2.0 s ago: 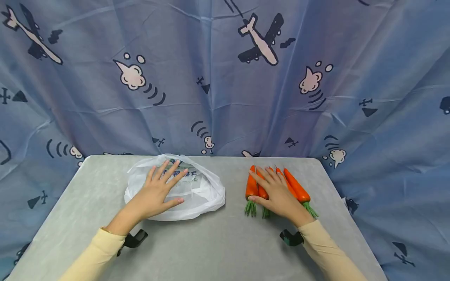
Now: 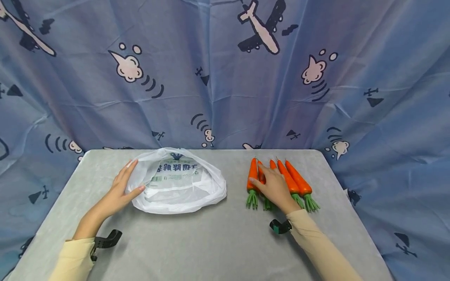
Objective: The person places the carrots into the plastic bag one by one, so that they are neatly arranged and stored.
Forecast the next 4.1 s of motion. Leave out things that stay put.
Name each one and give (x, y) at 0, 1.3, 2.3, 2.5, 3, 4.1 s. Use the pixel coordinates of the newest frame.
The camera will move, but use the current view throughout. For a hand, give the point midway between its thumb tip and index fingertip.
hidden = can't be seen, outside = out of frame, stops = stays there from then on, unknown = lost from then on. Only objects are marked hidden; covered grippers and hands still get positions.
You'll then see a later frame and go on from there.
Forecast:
right hand: (261, 171) (256, 172) (254, 176) (253, 176) stops

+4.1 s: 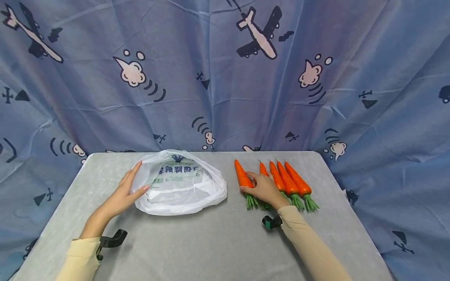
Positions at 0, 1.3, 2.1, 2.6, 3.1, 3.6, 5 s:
orange carrot with green top: (245, 181) (236, 176) (217, 181) (209, 183) (201, 185) (192, 184) (168, 183)
right hand: (250, 179) (241, 175) (224, 180) (215, 182) (207, 183) (199, 184) (175, 181)

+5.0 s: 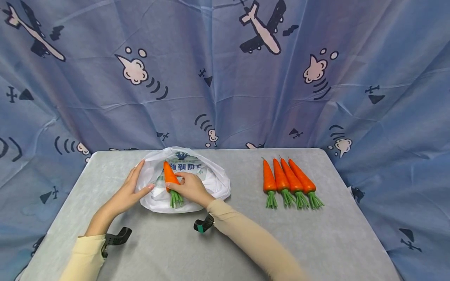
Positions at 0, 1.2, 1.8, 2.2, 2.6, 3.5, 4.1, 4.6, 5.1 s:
orange carrot with green top: (172, 181) (163, 179) (162, 180) stops
right hand: (179, 179) (171, 176) (170, 179) (169, 180) (168, 181) stops

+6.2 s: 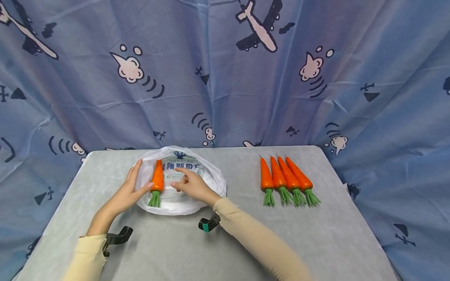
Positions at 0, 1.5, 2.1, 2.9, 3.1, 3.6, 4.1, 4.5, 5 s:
orange carrot with green top: (266, 180) (266, 180) (266, 180) (262, 178) (260, 178) (260, 179) (261, 179) (259, 179) (257, 178)
right hand: (182, 175) (252, 165) (268, 170) (268, 172) (265, 171) (267, 168) (269, 172) stops

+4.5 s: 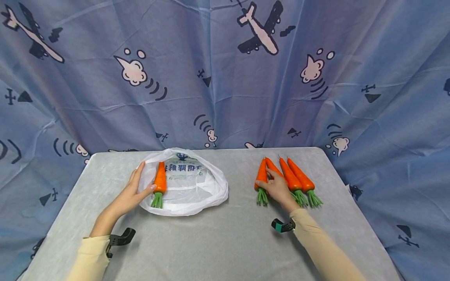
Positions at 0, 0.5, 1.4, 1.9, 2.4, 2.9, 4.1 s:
orange carrot with green top: (261, 180) (259, 179) (258, 178) (256, 177) (253, 177) (248, 176) (231, 176)
right hand: (269, 174) (267, 173) (265, 173) (264, 173) (260, 173) (253, 172) (236, 172)

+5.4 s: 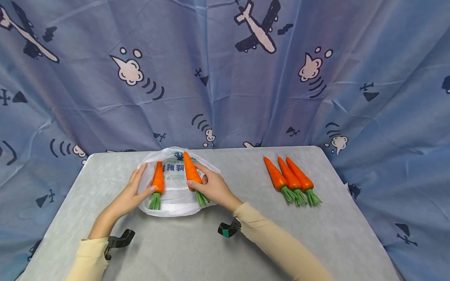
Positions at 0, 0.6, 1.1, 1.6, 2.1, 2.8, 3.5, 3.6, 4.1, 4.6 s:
orange carrot with green top: (193, 177) (183, 178) (178, 182) (174, 186) (174, 190) (174, 183) stops
right hand: (198, 173) (188, 174) (184, 180) (180, 184) (179, 189) (180, 179) stops

